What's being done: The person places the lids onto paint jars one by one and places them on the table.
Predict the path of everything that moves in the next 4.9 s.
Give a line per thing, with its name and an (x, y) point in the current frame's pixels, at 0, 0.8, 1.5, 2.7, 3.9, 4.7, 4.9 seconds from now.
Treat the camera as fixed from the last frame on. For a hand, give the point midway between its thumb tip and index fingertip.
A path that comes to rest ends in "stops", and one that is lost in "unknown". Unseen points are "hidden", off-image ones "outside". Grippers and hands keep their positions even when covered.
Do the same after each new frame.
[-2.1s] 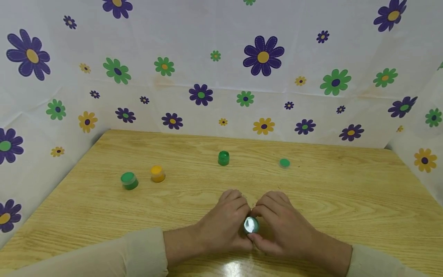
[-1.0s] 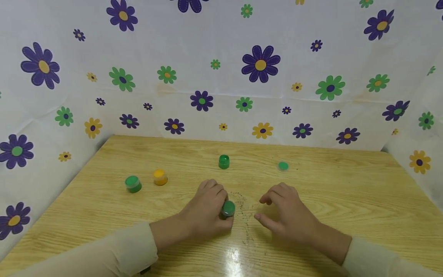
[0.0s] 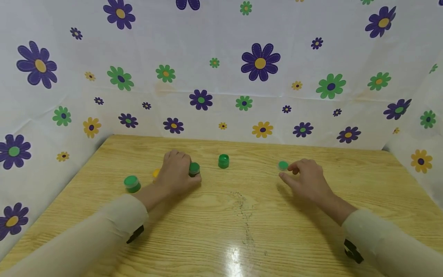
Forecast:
dark green paint jar with lid: (194, 169) (186, 163) stops
bright green paint jar: (224, 161) (224, 161) (224, 161) (224, 168) (237, 224) (242, 218) (244, 218)
bright green jar lid: (283, 165) (283, 165) (284, 164) (275, 171) (257, 214) (249, 211) (247, 214)
left hand: (188, 171) (182, 165) (208, 161) (216, 168) (226, 222) (234, 215) (236, 215)
right hand: (274, 171) (277, 164) (275, 162) (265, 171) (245, 211) (242, 208) (241, 211)

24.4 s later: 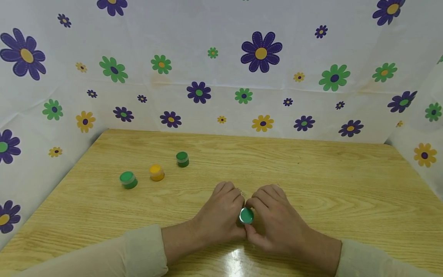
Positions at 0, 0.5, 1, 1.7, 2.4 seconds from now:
bright green paint jar: (246, 217) (246, 217) (246, 218) (246, 220) (222, 211)
bright green jar lid: (246, 215) (246, 215) (247, 216) (247, 219) (223, 208)
left hand: (235, 214) (236, 216) (237, 216) (240, 219) (218, 209)
right hand: (240, 212) (239, 212) (238, 212) (239, 214) (255, 207)

